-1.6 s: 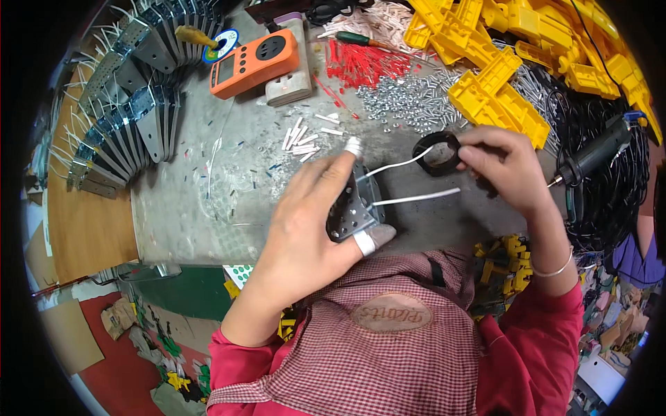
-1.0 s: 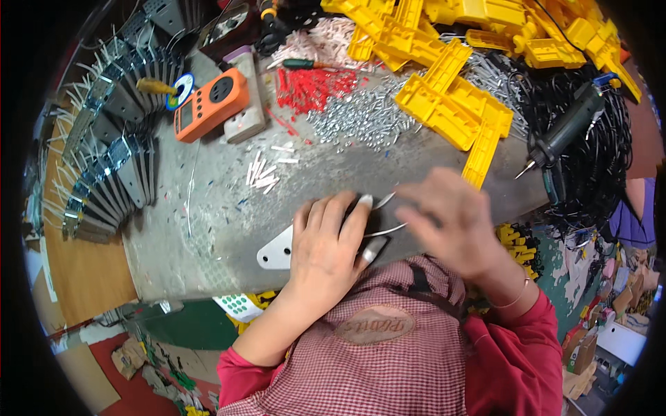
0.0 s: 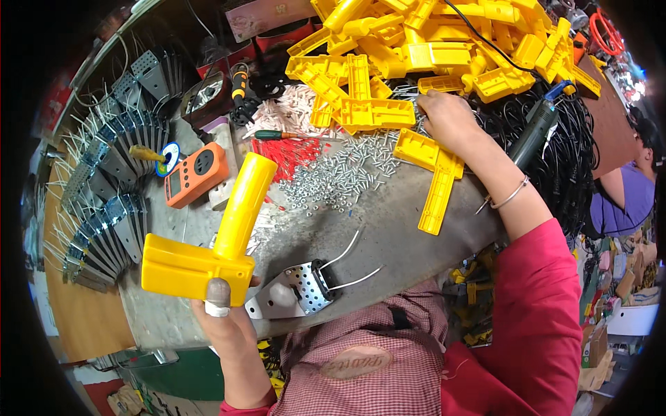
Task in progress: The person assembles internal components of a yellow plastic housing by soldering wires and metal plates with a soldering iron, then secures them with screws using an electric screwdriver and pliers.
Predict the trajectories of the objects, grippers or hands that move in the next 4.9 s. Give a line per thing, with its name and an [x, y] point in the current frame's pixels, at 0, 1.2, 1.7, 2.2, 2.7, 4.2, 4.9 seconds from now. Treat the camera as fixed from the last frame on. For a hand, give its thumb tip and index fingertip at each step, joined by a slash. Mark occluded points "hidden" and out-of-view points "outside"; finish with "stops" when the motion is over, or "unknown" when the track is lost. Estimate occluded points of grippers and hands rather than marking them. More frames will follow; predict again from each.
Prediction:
perforated metal heating element with white leads: [291, 292] [291, 292] [291, 292] [291, 292] [291, 292] [314, 296] [260, 309]
yellow plastic housing half: [219, 255] [225, 258] [260, 245] [273, 259] [277, 261] [355, 257] [348, 260]
long steel screws: hidden [366, 213] [306, 240] [304, 258] [276, 263] hidden hidden
left hand: [207, 285]/[207, 249] [238, 283]/[214, 256] [274, 291]/[259, 248] [295, 284]/[252, 244] [300, 279]/[250, 245] [344, 307]/[313, 256] [341, 304]/[363, 264]
right hand: [431, 120]/[427, 108] [380, 211]/[371, 202] [313, 224]/[311, 205] [318, 245]/[306, 213] [304, 244]/[309, 227] [387, 273]/[369, 248] [461, 212]/[477, 181]

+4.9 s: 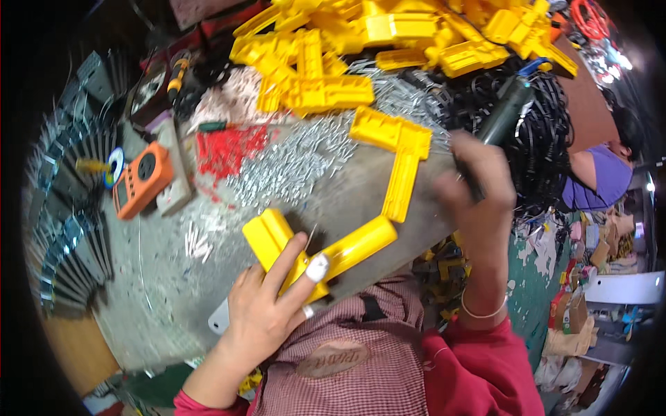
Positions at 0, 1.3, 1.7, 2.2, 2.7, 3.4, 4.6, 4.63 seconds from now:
perforated metal heating element with white leads: [223, 317] [223, 313] [253, 304] [253, 304] [220, 320] [221, 320] [278, 300] [278, 299]
dark electric screwdriver: [499, 123] [421, 186] [428, 188] [439, 183] [441, 179] [445, 176] [456, 224] [455, 225]
left hand: [306, 303]/[323, 262] [316, 305]/[307, 244] [232, 217]/[231, 205] [245, 257]/[232, 253] [273, 292]/[260, 289] [274, 292]/[268, 278] [311, 303]/[277, 259] [310, 304]/[276, 260]
right hand: [429, 199]/[445, 164] [459, 147]/[424, 139] [464, 157]/[431, 140] [464, 159]/[436, 144] [465, 155]/[438, 145] [466, 146]/[438, 138] [513, 202]/[480, 182] [512, 201]/[479, 182]

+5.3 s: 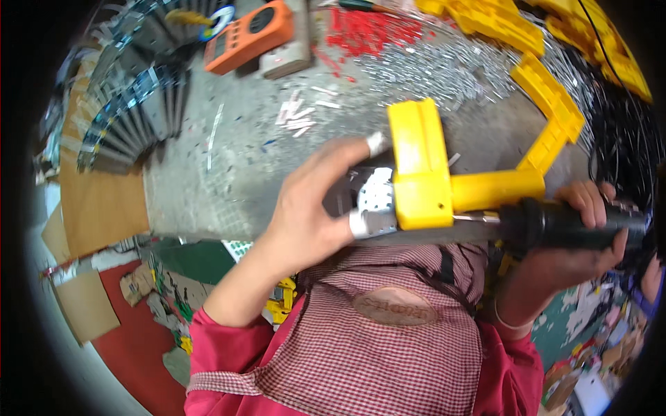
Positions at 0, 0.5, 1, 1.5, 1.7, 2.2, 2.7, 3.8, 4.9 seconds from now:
perforated metal heating element with white leads: [364, 192] [353, 200] [353, 200] [351, 179] [345, 181] [342, 180] [340, 189] [295, 169] [290, 184]
yellow plastic housing half: [437, 182] [445, 176] [445, 176] [445, 176] [445, 176] [448, 181] [418, 185] [355, 174] [351, 179]
dark electric screwdriver: [564, 225] [576, 214] [579, 214] [581, 211] [579, 212] [583, 224] [596, 219] [624, 161] [624, 161]
left hand: [383, 211]/[370, 141] [377, 102]/[379, 95] [378, 105]/[375, 94] [382, 225]/[366, 222] [385, 228]/[369, 223] [380, 230]/[382, 215] [350, 232]/[336, 198] [309, 201]/[296, 144] [308, 213]/[287, 149]
right hand: [624, 237]/[611, 189] [625, 231]/[615, 185] [625, 227]/[614, 186] [629, 221]/[616, 184] [628, 223]/[615, 187] [630, 236]/[619, 196] [638, 221]/[620, 173] unknown

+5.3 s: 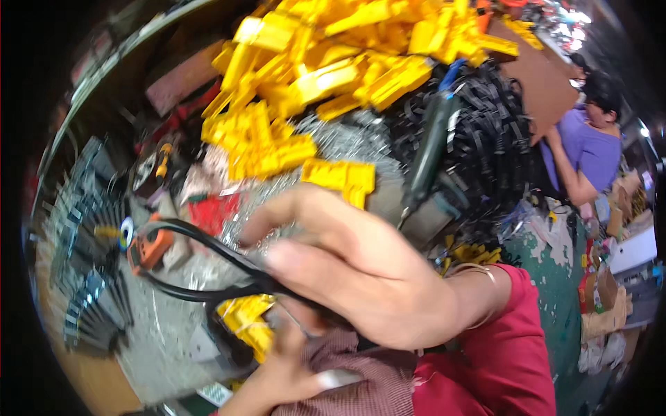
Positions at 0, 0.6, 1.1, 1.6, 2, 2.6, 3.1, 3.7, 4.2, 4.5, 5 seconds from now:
black power cord with blue and brown wires: [234, 268] [338, 287] [305, 297] [292, 289] [292, 291] [293, 295] [298, 311] [295, 278] [289, 282] stops
white insulating sleeve: hidden hidden [209, 280] [219, 285] [231, 290] [241, 299] [286, 305] [290, 271] [285, 276] stops
white insulating sleeve: hidden hidden hidden hidden hidden hidden hidden [220, 285] [231, 295] [235, 295] [236, 299]
left hand: [348, 373]/[321, 311] [306, 343]/[298, 320] [205, 288]/[205, 265] [225, 284]/[205, 260] [232, 292]/[210, 264] [247, 302]/[221, 275] [230, 298]/[219, 258] [235, 289]/[211, 258] [236, 301]/[221, 262] [240, 303]/[222, 261] [251, 303]/[218, 281]
right hand: [288, 225]/[266, 216] [342, 317]/[318, 295] [303, 299]/[299, 297] [276, 285]/[279, 285] [274, 284]/[277, 285] [276, 291]/[282, 291] [278, 330]/[272, 305] [270, 288]/[273, 287] [273, 295]/[275, 297] [273, 300]/[276, 301] [271, 294]/[274, 297]

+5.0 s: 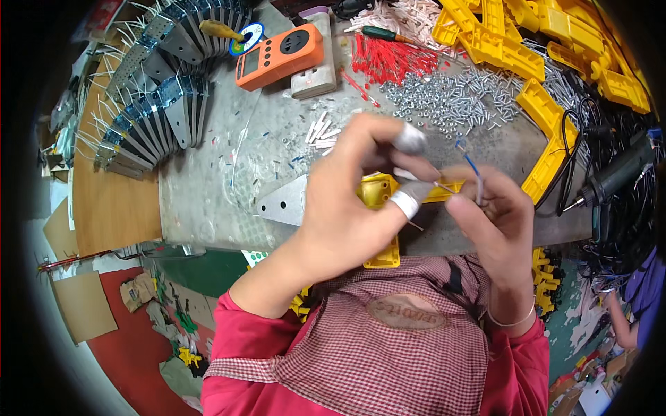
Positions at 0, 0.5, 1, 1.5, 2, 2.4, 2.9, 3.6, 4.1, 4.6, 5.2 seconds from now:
black power cord with blue and brown wires: [482, 200] [479, 225] [489, 194] [501, 213] [487, 191] [462, 195] [468, 207] [448, 245] [455, 222] [441, 203] [431, 220]
white insulating sleeve: [480, 188] hidden hidden hidden [482, 192] [461, 195] hidden hidden hidden hidden hidden
red indicator LED with red leads: hidden hidden hidden hidden [456, 161] [438, 161] [383, 183] hidden hidden [380, 198] [376, 204]
left hand: [422, 190]/[400, 137] [418, 243]/[448, 208] [314, 152]/[331, 129] [390, 95]/[425, 72] [410, 178]/[409, 128] [403, 190]/[402, 151] [383, 214]/[374, 136] [380, 208]/[390, 153] [387, 208]/[399, 154] [386, 205]/[377, 139] [384, 208]/[377, 146]
right hand: [453, 195]/[452, 199] [440, 225]/[440, 206] [493, 199]/[471, 211] [459, 212]/[447, 211] [434, 176]/[443, 164] [423, 184]/[436, 177] [424, 202]/[433, 194] [418, 222]/[413, 207] [423, 208]/[422, 203] [429, 193]/[437, 213] [411, 204]/[414, 193]

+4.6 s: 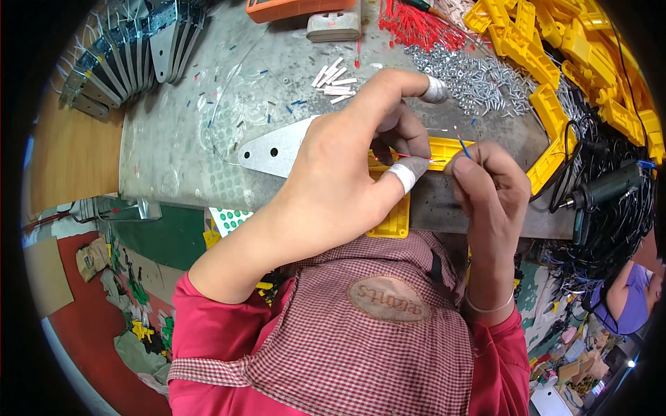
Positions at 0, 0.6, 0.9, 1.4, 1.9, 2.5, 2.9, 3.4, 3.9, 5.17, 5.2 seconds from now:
black power cord with blue and brown wires: [473, 172] [466, 187] [459, 188] [470, 199] [477, 202] [470, 195] [464, 217] [464, 217] [464, 217] [468, 193] [469, 193]
red indicator LED with red leads: [406, 156] [402, 161] [395, 170] [397, 191] [392, 192] [395, 167] [408, 131] [413, 167] [412, 172] hidden hidden
left hand: [413, 165]/[424, 89] [412, 167]/[425, 95] [398, 171]/[432, 98] [406, 170]/[453, 114] [407, 172]/[463, 102] [395, 172]/[429, 81] [404, 127]/[406, 50] [405, 128]/[424, 75] [406, 139]/[427, 83] [400, 149]/[453, 105] [400, 147]/[451, 99]
right hand: [458, 160]/[460, 184] [441, 167]/[441, 158] [442, 167]/[445, 165] [443, 169]/[449, 166] [441, 179]/[448, 174] [437, 186]/[442, 189] [446, 137]/[449, 126] [447, 143]/[450, 133] [427, 207]/[443, 165] [436, 165]/[441, 150] [437, 164]/[443, 150]

